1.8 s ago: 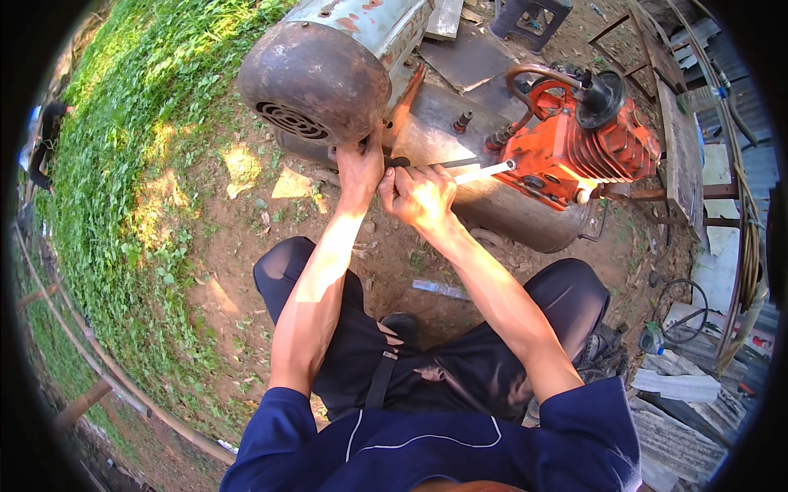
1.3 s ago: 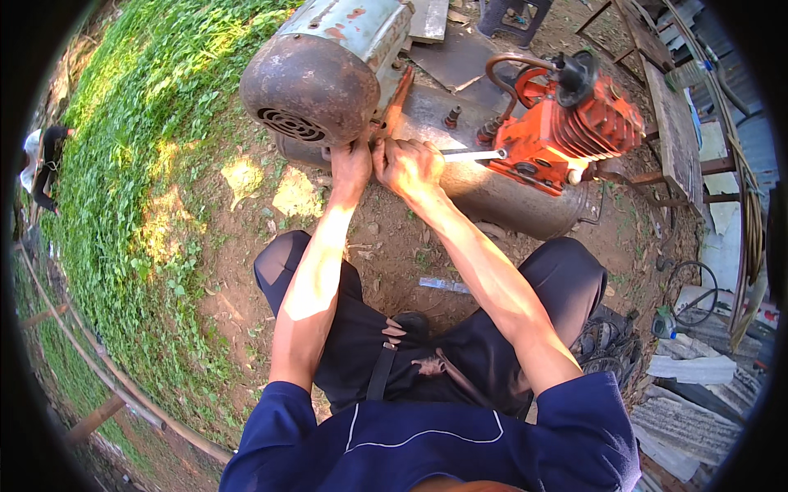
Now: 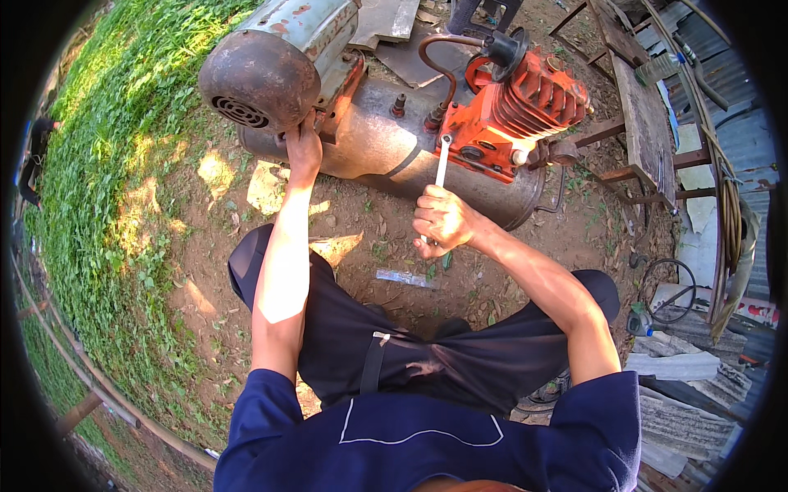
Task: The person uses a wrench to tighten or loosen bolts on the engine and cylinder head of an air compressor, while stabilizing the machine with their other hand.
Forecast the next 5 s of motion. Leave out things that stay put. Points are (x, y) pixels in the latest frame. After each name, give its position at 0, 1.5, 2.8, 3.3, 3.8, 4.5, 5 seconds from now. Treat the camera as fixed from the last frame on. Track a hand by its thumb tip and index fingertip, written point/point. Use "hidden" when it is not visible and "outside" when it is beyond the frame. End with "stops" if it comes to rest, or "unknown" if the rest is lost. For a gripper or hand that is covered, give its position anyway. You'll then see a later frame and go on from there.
silver combination wrench: (438, 187) (431, 183) (427, 180) (406, 158) (400, 141) (399, 137) (394, 129)
left hand: (311, 110)/(308, 102) (329, 105)/(310, 96) (330, 107)/(317, 100) (327, 113)/(317, 107) (322, 107)/(311, 100) (318, 105)/(317, 103) (305, 108)/(302, 98)
right hand: (421, 235)/(436, 231) (395, 214)/(414, 224) (389, 208)/(406, 217) (347, 160)/(357, 171) (329, 151)/(342, 144) (330, 133)/(342, 140) (314, 122)/(330, 135)

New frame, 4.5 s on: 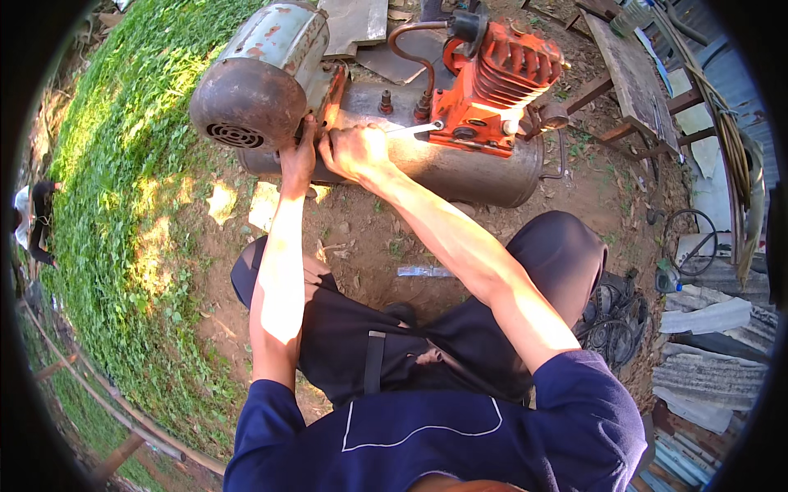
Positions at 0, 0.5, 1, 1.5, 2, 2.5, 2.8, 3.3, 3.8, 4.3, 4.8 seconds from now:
silver combination wrench: (394, 134) (386, 127) (425, 162) (437, 173) (428, 169) (429, 172) (427, 175) (428, 172) (425, 172) (411, 165) (396, 152)
left hand: (310, 118)/(310, 117) (299, 123)/(294, 115) (314, 121)/(297, 111) (312, 121)/(296, 112) (314, 119)/(294, 109) (316, 119)/(302, 113) (316, 118)/(298, 110) (318, 120)/(304, 115) (314, 120)/(301, 115) (315, 122)/(305, 115) (319, 125)/(316, 121)
right hand: (327, 142)/(339, 147) (308, 134)/(327, 143) (390, 215)/(409, 212) (421, 231)/(432, 223) (401, 222)/(414, 221) (398, 219)/(410, 217) (387, 253)/(407, 238) (375, 242)/(401, 231) (367, 224)/(394, 228) (343, 205)/(366, 213) (322, 171)/(332, 176)

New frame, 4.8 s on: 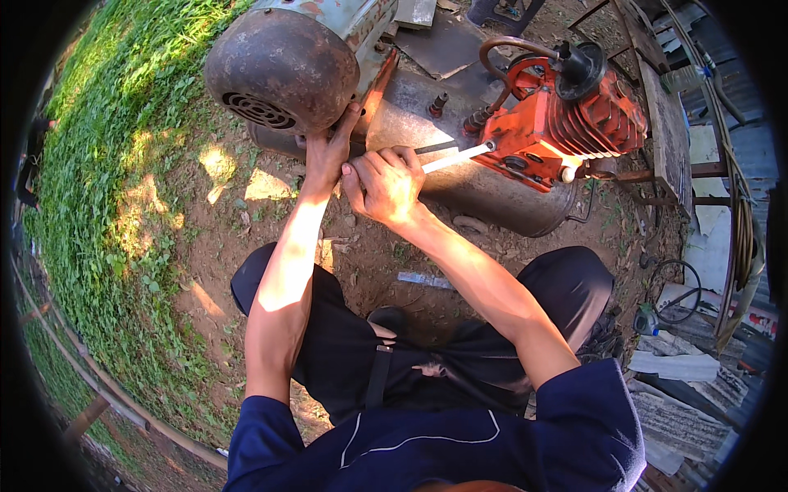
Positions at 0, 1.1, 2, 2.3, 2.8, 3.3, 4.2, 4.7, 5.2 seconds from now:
silver combination wrench: (441, 164) (446, 170) (371, 241) (375, 245) (482, 399) hidden hidden hidden hidden
left hand: (358, 110)/(352, 103) (349, 105)/(342, 93) (357, 127)/(324, 104) (372, 130)/(309, 108) (469, 388)/(458, 365) unknown
right hand: (352, 166)/(361, 173) (367, 153)/(398, 156) (386, 238)/(379, 230) (386, 243)/(384, 237) (496, 413)/(491, 430) unknown

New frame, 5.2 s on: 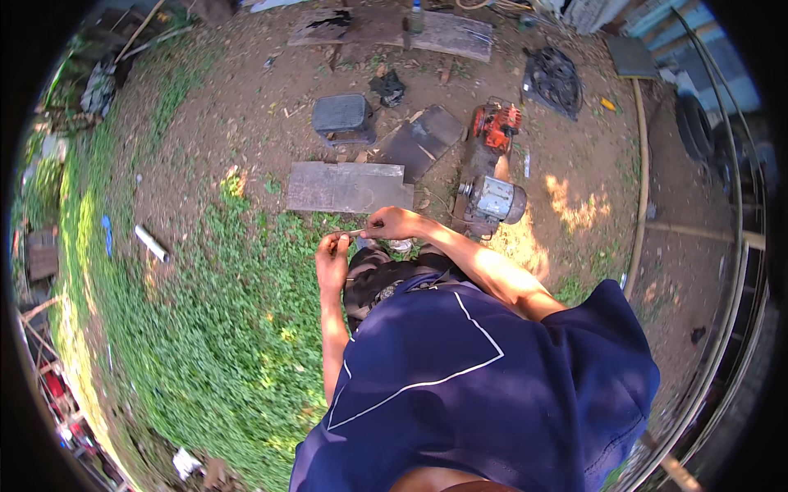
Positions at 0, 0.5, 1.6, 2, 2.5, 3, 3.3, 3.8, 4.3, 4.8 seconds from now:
silver combination wrench: (359, 232) (390, 180) (481, 124) (439, 135) (465, 161) (480, 160) (483, 170) stops
left hand: (344, 236)/(343, 235) (321, 158)/(325, 180) (457, 29)/(457, 34) (449, 63)/(446, 66) (472, 118)/(482, 115) (473, 118)/(481, 118) (468, 119)/(484, 119) (470, 123)/(487, 119) (464, 132)/(484, 131) (458, 131)/(482, 135)
right hand: (363, 235)/(374, 233) (391, 186)/(387, 167) (476, 120)/(480, 128) (434, 131)/(440, 139) (463, 160)/(464, 165) (479, 159)/(481, 164) (481, 168)/(483, 172) stops

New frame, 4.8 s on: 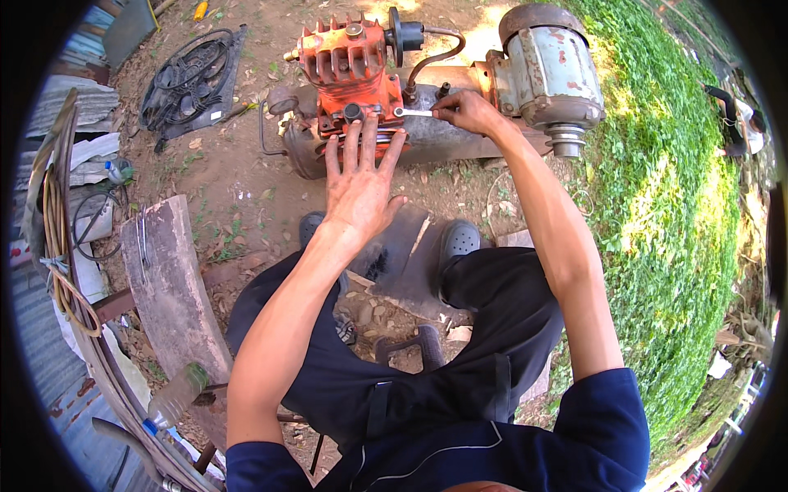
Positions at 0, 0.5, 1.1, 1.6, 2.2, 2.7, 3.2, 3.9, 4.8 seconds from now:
silver combination wrench: (432, 114) (413, 144) (430, 114) (422, 132) (430, 123) (427, 121) (417, 133) (414, 139) (427, 121)
right hand: (435, 115)/(434, 112) (410, 138)/(408, 164) (426, 117)/(442, 124) (413, 126)/(424, 152) (425, 122)/(433, 125) (420, 118)/(431, 131) (415, 125)/(419, 146) (410, 128)/(407, 150) (416, 117)/(437, 140)

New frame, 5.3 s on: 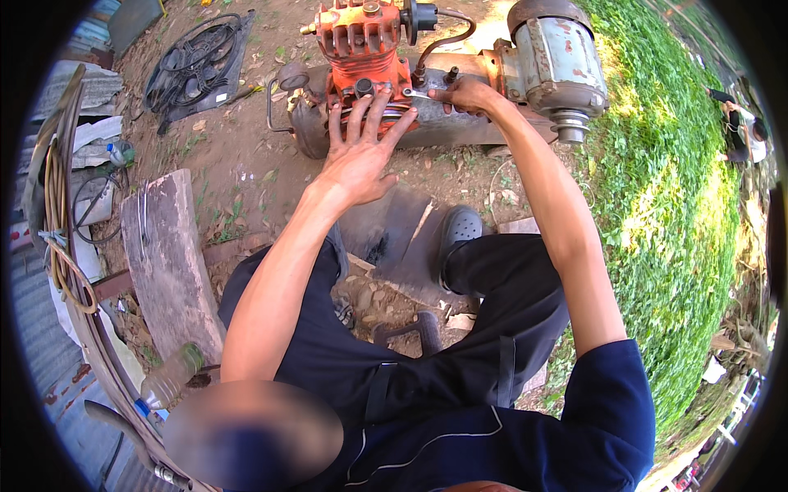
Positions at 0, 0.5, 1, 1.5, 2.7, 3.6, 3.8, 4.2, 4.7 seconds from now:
silver combination wrench: (438, 96) (421, 123) (443, 100) (431, 117) (438, 99) (441, 104) (436, 97) (439, 95) (418, 122)
right hand: (424, 94)/(451, 113) (421, 106)/(414, 134) (432, 97)/(451, 119) (419, 101)/(431, 126) (423, 95)/(438, 109) (429, 98)/(445, 109) (426, 96)/(442, 105) (425, 94)/(443, 104) (414, 112)/(412, 126)

